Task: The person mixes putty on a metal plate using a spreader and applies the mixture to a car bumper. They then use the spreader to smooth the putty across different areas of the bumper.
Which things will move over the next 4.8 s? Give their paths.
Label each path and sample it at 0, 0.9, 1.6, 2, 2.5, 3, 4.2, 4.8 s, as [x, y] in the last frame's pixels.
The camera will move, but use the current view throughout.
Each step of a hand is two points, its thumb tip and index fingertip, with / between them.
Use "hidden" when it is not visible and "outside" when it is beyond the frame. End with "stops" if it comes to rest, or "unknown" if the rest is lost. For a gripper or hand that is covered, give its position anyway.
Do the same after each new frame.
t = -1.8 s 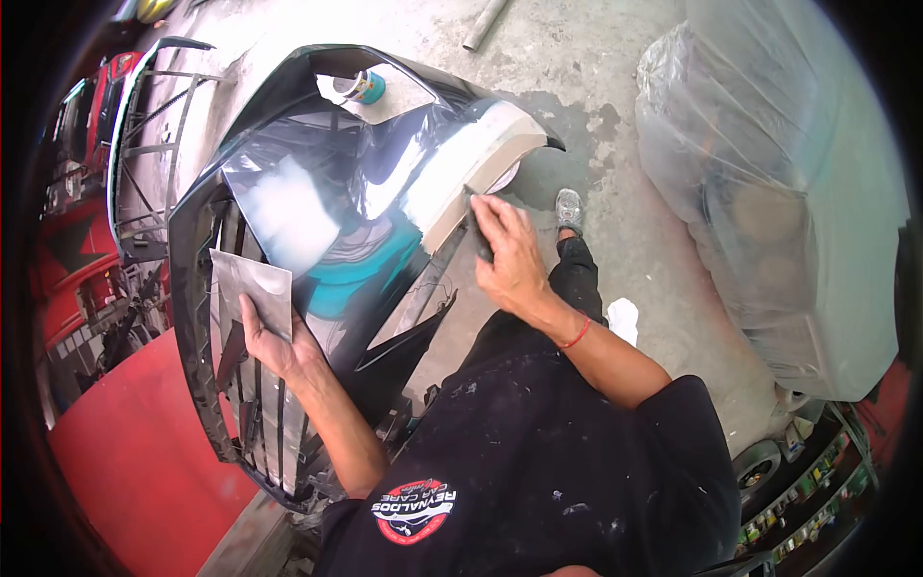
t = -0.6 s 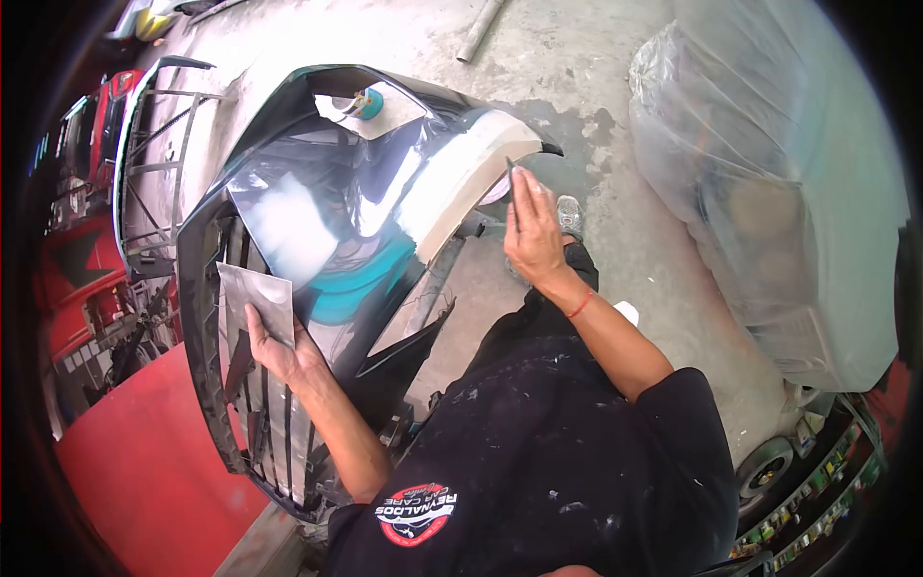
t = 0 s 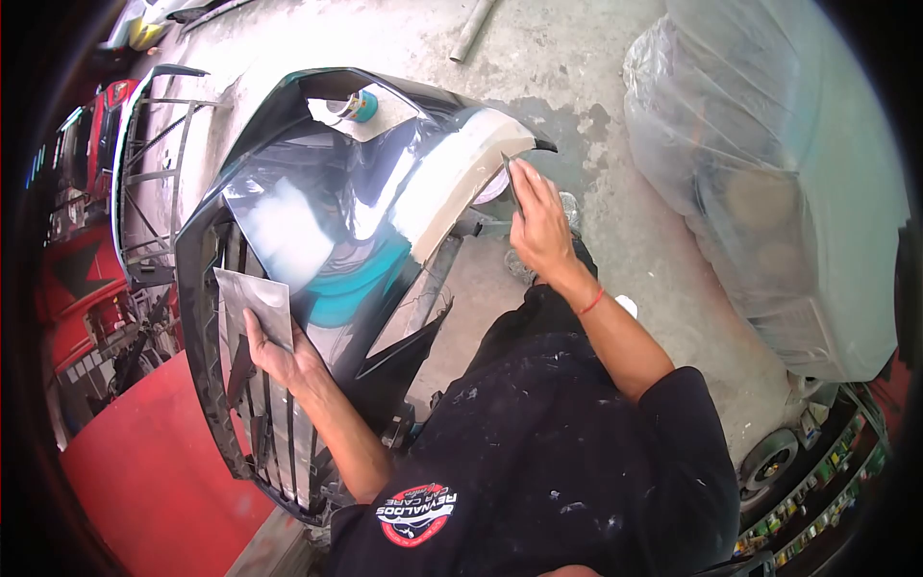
dark putty spreader: [513, 186] [505, 184] [499, 196] [476, 246] [472, 217] [517, 221] [522, 165] [540, 172]
right hand: [521, 216]/[516, 168] [506, 221]/[495, 176] [508, 218]/[499, 174] [500, 263]/[472, 221] [482, 237]/[466, 190] [522, 242]/[501, 194] [532, 185]/[519, 148] [545, 213]/[522, 168]

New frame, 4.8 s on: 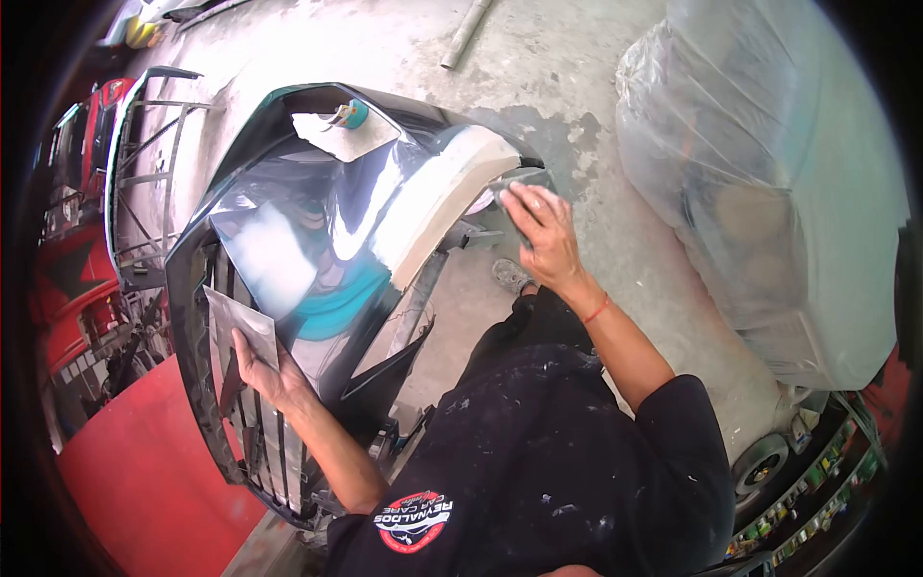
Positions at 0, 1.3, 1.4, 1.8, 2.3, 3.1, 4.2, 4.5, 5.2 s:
square metal mixing plate: [242, 326] [242, 324] [242, 323] [242, 324] [241, 325] [243, 325] [241, 325] [242, 323] [286, 342]
dark putty spreader: [521, 198] [489, 213] [491, 213] [497, 199] [515, 192] [497, 187] [479, 235] [493, 255] [483, 303]
left hand: [232, 336]/[236, 319] [231, 334]/[236, 316] [231, 333]/[235, 316] [232, 332]/[235, 316] [232, 333]/[235, 316] [231, 332]/[236, 316] [231, 332]/[236, 315] [231, 332]/[235, 314] [272, 360]/[259, 329]
right hand: [525, 238]/[502, 196] [504, 237]/[480, 198] [509, 242]/[484, 202] [507, 233]/[484, 194] [520, 215]/[512, 176] [522, 218]/[491, 177] [487, 261]/[464, 218] [513, 266]/[487, 230] [481, 342]/[446, 316]

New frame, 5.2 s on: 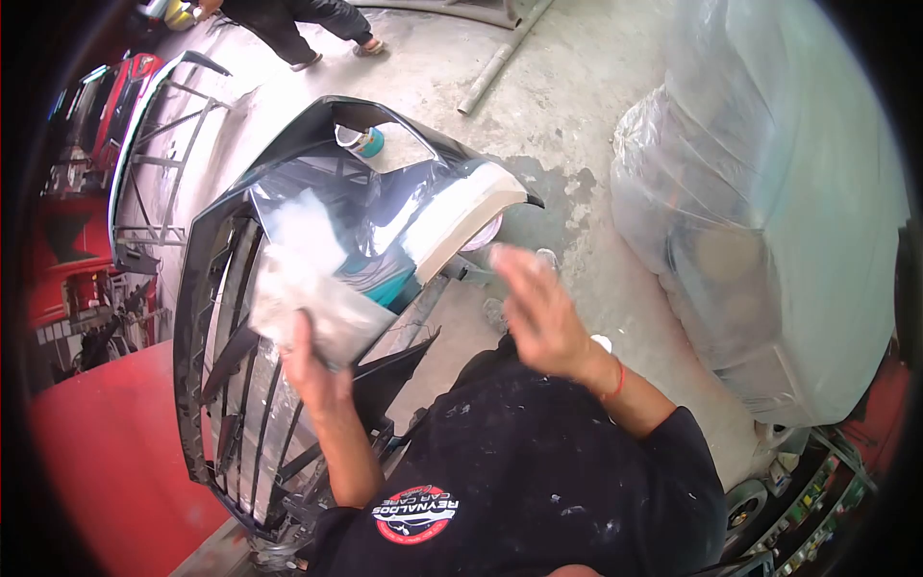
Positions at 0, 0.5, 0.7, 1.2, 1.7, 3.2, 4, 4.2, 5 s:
square metal mixing plate: [317, 304] [385, 338] [395, 352] [266, 357] [275, 321] stops
dark putty spreader: [512, 274] [519, 318] [494, 335] [510, 293] [491, 271] [490, 278] [480, 284] [456, 280] [455, 281]
left hand: [301, 317]/[291, 290] [380, 344]/[381, 322] [396, 356]/[400, 340] [265, 362]/[253, 344] [263, 325]/[264, 309] stops
right hand: [504, 312]/[484, 278] [519, 347]/[492, 319] [515, 374]/[467, 352] [522, 322]/[509, 288] [491, 275]/[498, 248] [481, 287]/[486, 255] [473, 294]/[484, 265] [448, 291]/[465, 259] [454, 297]/[463, 258]

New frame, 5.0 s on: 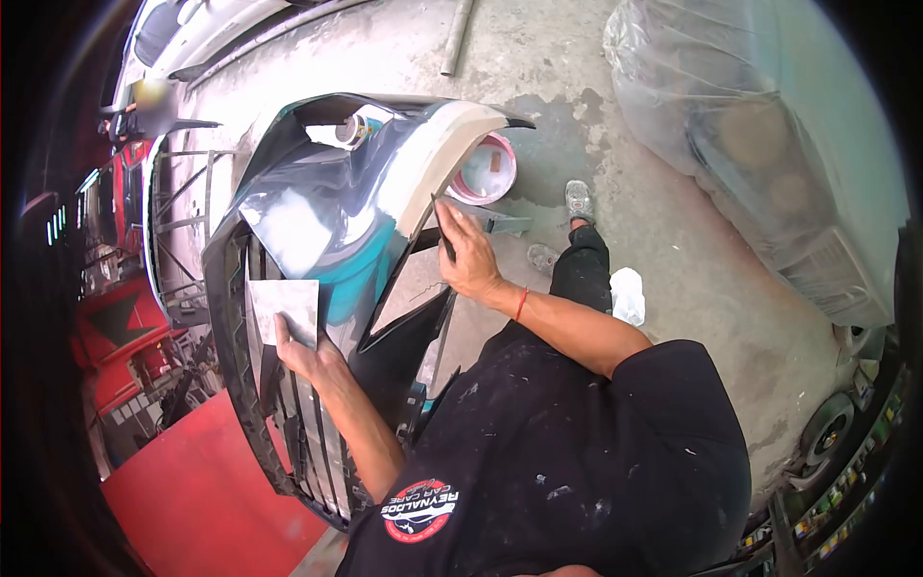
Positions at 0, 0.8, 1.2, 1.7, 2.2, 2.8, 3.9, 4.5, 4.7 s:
dark putty spreader: [441, 225] [438, 248] [465, 189] [472, 184] [476, 169] [484, 162] [468, 185] [481, 164] [472, 187]
right hand: [447, 242]/[441, 199] [451, 254]/[438, 222] [472, 200]/[468, 165] [473, 200]/[469, 164] [474, 185]/[480, 149] [486, 178]/[486, 144] [472, 206]/[471, 168] [481, 184]/[481, 145] [479, 200]/[471, 162]

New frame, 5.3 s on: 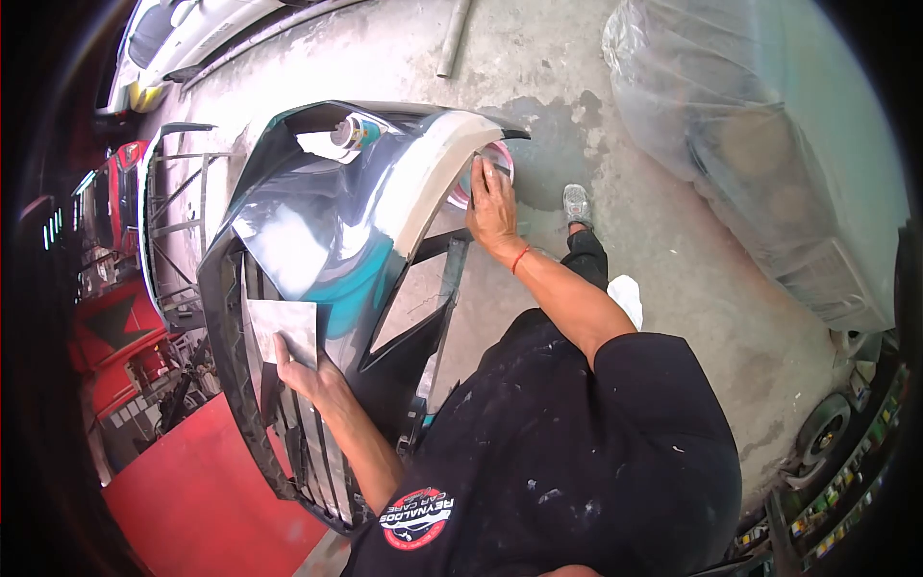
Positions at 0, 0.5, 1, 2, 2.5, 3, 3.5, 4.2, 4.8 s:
square metal mixing plate: [284, 332] [285, 333] [284, 332] [274, 333] [286, 381] [467, 185] [522, 72] [509, 20] outside
dark putty spreader: [480, 173] [499, 165] [448, 221] [593, 224] [603, 217] [594, 57] [585, 27] outside outside
left hand: [272, 335]/[274, 321] [273, 337]/[274, 323] [273, 335]/[274, 321] [274, 343]/[264, 333] [294, 390]/[288, 375] [496, 190]/[480, 179] [528, 65]/[514, 66] [530, 18]/[511, 25] outside
right hand: [479, 199]/[479, 160] [499, 181]/[502, 151] [455, 239]/[450, 205] [605, 198]/[604, 179] [603, 192]/[608, 171] [581, 23]/[567, 28] [637, 40]/[595, 34] [595, 2]/outside outside

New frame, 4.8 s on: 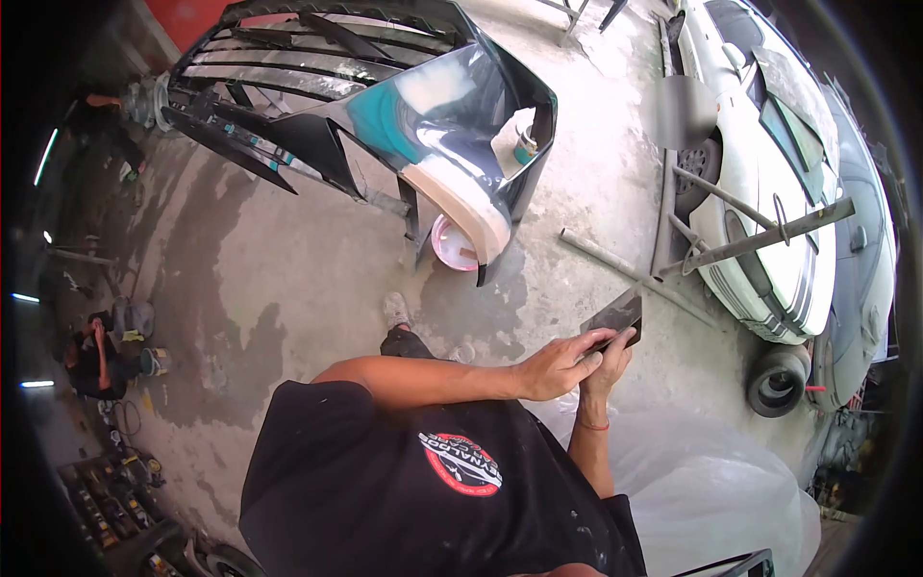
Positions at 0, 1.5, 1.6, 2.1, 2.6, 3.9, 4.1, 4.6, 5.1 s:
square metal mixing plate: [611, 316] [532, 314] [524, 360] [481, 265] [589, 303] [555, 318] [549, 308] [446, 281] [366, 308]
dark putty spreader: [625, 332] [539, 327] [545, 327] [570, 330] [600, 323] [568, 326] [554, 339] [513, 324] [531, 261]
left hand: [602, 349]/[612, 325] [535, 288]/[542, 316] [534, 332]/[529, 348] [481, 277]/[477, 250] [590, 343]/[600, 309] [549, 338]/[557, 332] [542, 315]/[546, 327] [434, 267]/[446, 279] [350, 299]/[369, 314]
right hand: [624, 328]/[609, 318] [545, 343]/[545, 326] [559, 327]/[561, 309] [576, 330]/[573, 311] [611, 328]/[604, 294] [568, 346]/[565, 307] [540, 364]/[551, 309] [520, 337]/[520, 323] [551, 255]/[543, 243]

